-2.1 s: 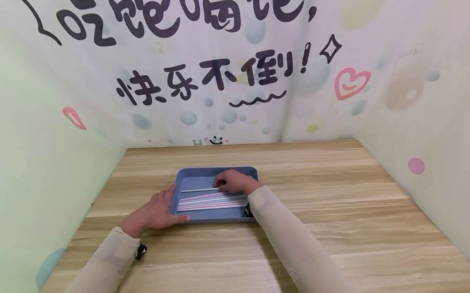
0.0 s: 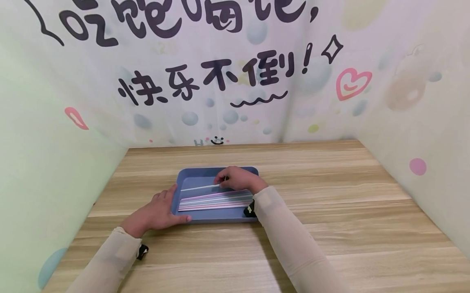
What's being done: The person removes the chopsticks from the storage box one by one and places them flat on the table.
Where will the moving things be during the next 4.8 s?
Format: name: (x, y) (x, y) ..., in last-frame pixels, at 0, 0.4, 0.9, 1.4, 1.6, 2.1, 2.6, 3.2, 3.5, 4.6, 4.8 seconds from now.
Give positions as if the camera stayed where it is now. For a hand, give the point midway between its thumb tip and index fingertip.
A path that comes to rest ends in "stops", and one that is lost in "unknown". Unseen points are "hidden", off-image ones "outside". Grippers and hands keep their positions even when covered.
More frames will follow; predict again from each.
pale blue-green chopstick: (218, 186) (218, 183) (218, 181) (222, 181) (225, 181) (240, 183) (259, 189) (276, 194) (285, 197) (304, 210) (305, 212)
right hand: (217, 185) (217, 183) (218, 181) (222, 181) (225, 181) (240, 183) (257, 189) (274, 194) (284, 197) (303, 211) (303, 212)

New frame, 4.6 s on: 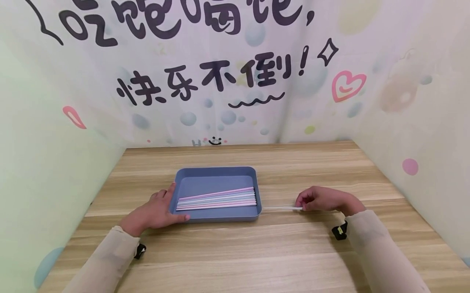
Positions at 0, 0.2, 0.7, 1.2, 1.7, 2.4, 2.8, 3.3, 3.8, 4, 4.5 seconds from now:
right hand: (300, 209) (300, 211) (301, 213) (301, 214) (301, 214) (299, 209) (287, 199) (268, 191) (251, 187) (244, 188) (232, 190)

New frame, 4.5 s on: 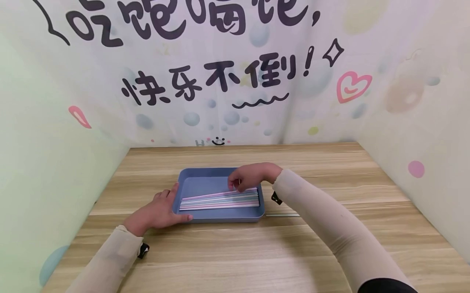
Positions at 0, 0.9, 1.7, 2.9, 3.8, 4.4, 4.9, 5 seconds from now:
pink chopstick: (220, 193) (220, 193) (219, 194) (220, 192) (218, 187) (217, 183) (220, 180) (222, 179)
right hand: (235, 190) (223, 191) (218, 194) (218, 192) (216, 187) (215, 183) (218, 180) (220, 179)

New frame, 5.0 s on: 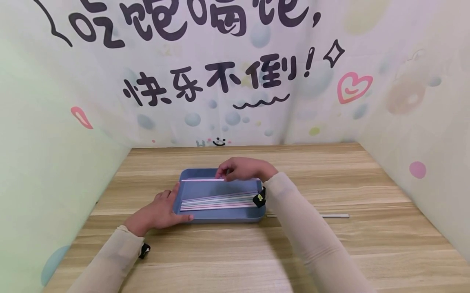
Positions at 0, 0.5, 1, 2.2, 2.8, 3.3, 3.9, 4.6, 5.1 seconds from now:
pink chopstick: (222, 179) (233, 179) (251, 178) (282, 185) (297, 190) (309, 196) (309, 203) stops
right hand: (221, 180) (232, 180) (248, 179) (278, 186) (293, 191) (305, 197) (305, 204) stops

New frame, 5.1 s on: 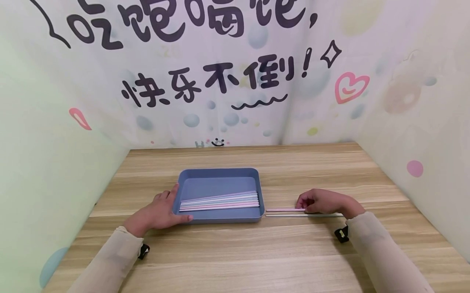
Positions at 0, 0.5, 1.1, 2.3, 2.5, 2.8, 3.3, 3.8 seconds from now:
right hand: (301, 210) (301, 210) (301, 208) (270, 186) (263, 186) (256, 185) (240, 181) (227, 180)

